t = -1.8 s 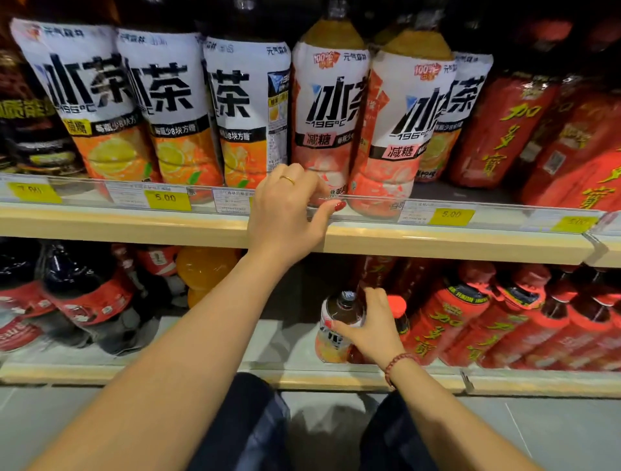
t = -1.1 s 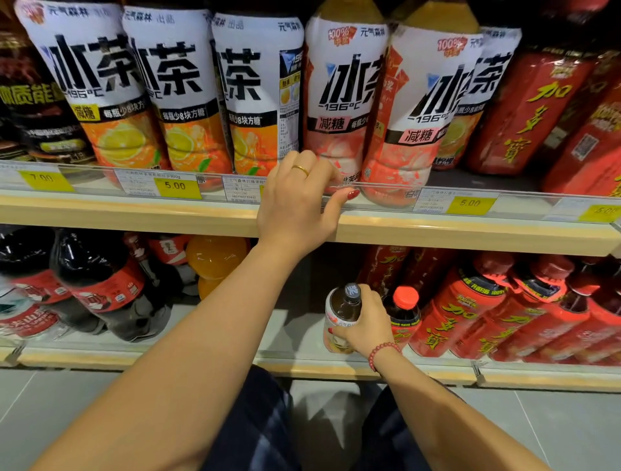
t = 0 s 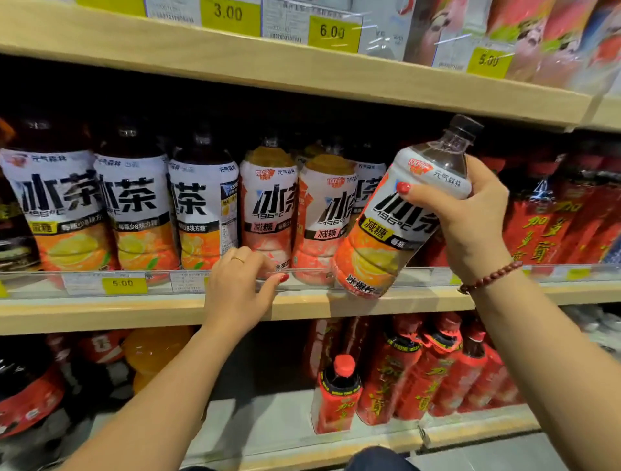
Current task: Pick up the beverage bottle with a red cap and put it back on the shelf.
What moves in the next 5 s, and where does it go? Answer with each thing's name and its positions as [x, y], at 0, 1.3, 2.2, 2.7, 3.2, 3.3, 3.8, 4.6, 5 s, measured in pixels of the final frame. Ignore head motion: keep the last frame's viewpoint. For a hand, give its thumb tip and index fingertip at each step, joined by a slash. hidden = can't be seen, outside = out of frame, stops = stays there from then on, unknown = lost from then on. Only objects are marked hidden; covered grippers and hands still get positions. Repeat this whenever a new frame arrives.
lemon iced tea bottle with black cap: [403, 214] [377, 215] stops
red herbal tea bottle with red cap: [337, 398] [337, 398] [337, 398] [339, 395] [335, 391] [336, 391] [362, 392] [468, 201] [448, 213]
left hand: [280, 275]/[267, 273] [295, 277]/[286, 261] [316, 276]/[309, 275] [317, 272]/[306, 273] [317, 269]/[304, 271] [316, 269]/[303, 271] [317, 270]/[305, 272] [314, 279]/[308, 277] [314, 280]/[308, 277]
right hand: [400, 189]/[422, 158] [362, 224]/[387, 212] [377, 249]/[393, 226] [336, 381]/[354, 353] [315, 398]/[341, 366] [316, 397]/[344, 364] [348, 393]/[369, 355] [458, 185]/[498, 155] [425, 194]/[480, 168]

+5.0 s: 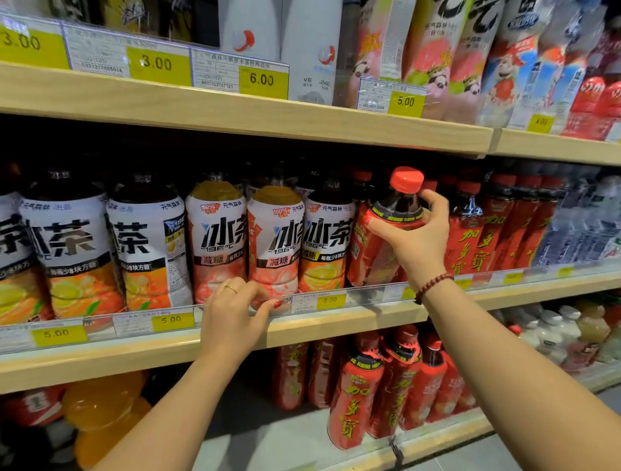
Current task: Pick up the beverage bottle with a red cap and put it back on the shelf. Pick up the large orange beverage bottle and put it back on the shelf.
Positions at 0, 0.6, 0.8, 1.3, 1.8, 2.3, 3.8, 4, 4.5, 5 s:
red herbal tea bottle with red cap: [386, 236] [379, 243] [379, 243] [374, 242] stops
large orange Fanta bottle: [105, 418] [105, 418] [105, 418] [105, 418] [105, 418] [105, 418] [105, 431] [108, 433] [99, 455] [136, 454]
left hand: [271, 308]/[263, 306] [271, 307]/[263, 305] [271, 308]/[264, 305] [270, 308]/[264, 306] [269, 310]/[265, 307] [259, 328]/[265, 303] [106, 424]/[108, 397] [110, 427]/[108, 397] outside/[86, 417] [144, 445]/[129, 385]
right hand: [366, 218]/[413, 192] [362, 221]/[401, 201] [365, 223]/[405, 204] [368, 230]/[390, 211] [364, 241]/[397, 207] [350, 266]/[372, 232] [95, 463]/[113, 437] [93, 466]/[117, 434] outside/[117, 425] outside/[155, 424]

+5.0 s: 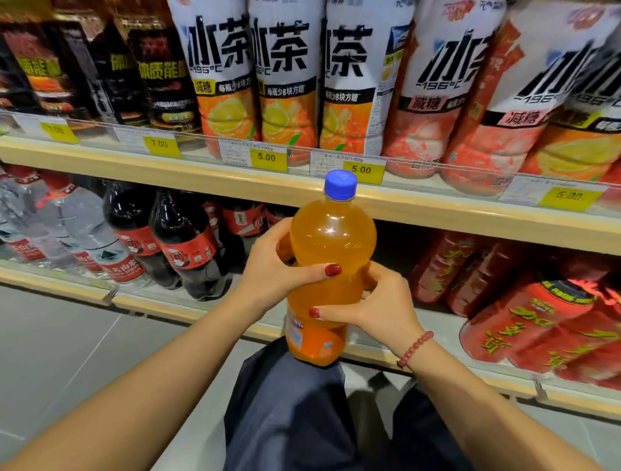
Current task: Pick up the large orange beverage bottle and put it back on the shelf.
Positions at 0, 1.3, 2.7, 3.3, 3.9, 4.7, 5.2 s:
left hand: [340, 271]/[322, 219] outside unknown

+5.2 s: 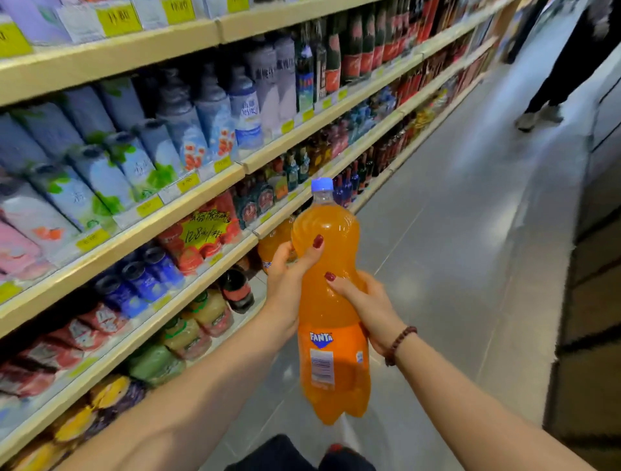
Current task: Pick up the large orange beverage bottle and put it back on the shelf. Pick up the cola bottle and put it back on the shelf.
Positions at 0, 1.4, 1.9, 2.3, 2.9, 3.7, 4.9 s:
large orange Fanta bottle: [330, 305] [286, 251] [279, 276] [272, 275] [261, 267] [259, 266] [254, 265]
left hand: [323, 246]/[317, 239] [277, 236]/[266, 239] [275, 267]/[263, 265] [266, 266]/[257, 262] [253, 258]/[246, 255] [258, 263]/[251, 257] [243, 279]/[223, 279]
right hand: [327, 282]/[327, 269] [287, 244]/[278, 239] [280, 275]/[272, 269] [274, 273]/[265, 267] [262, 264]/[253, 256] [261, 271]/[253, 259] [259, 283]/[254, 275]

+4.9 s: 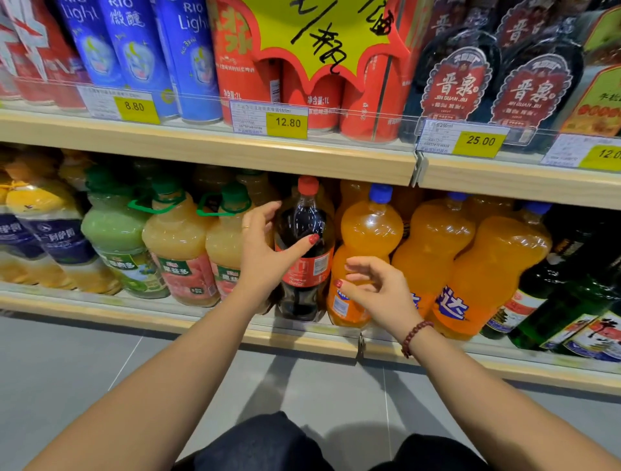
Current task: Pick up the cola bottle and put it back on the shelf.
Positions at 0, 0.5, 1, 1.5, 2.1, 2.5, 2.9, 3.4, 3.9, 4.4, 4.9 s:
large Coca-Cola bottle: [306, 253] [302, 251] [294, 268] [301, 264] [281, 239] outside hidden hidden hidden hidden hidden
left hand: [313, 239]/[284, 204] [324, 231]/[299, 210] [308, 250]/[288, 219] [309, 222]/[298, 205] [293, 172]/[275, 143] unknown
right hand: [338, 282]/[344, 260] [324, 285]/[337, 251] [295, 304]/[312, 250] [297, 284]/[315, 241] [278, 280]/[307, 219] outside unknown

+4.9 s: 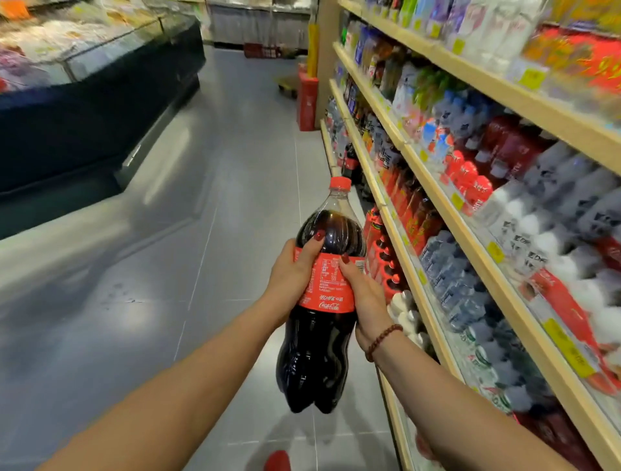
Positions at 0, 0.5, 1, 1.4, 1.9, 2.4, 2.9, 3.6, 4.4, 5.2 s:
large Coca-Cola bottle: [324, 296] [310, 181] [314, 126] [312, 102] [332, 93] [343, 94] [342, 109] [336, 157] [345, 168] [354, 170]
left hand: [319, 234]/[316, 242] [306, 146]/[306, 156] [313, 97]/[312, 110] [316, 80]/[317, 90] [336, 75]/[335, 83] [350, 83]/[350, 89] [349, 99]/[353, 105] [338, 149]/[345, 153] [351, 159]/[353, 164] [357, 162]/[364, 160]
right hand: [333, 266]/[327, 268] [315, 154]/[312, 169] [315, 107]/[314, 120] [317, 85]/[317, 100] [337, 78]/[336, 91] [348, 83]/[349, 91] [345, 107]/[348, 113] [335, 155]/[341, 162] [348, 162]/[353, 168] [355, 169]/[363, 170]

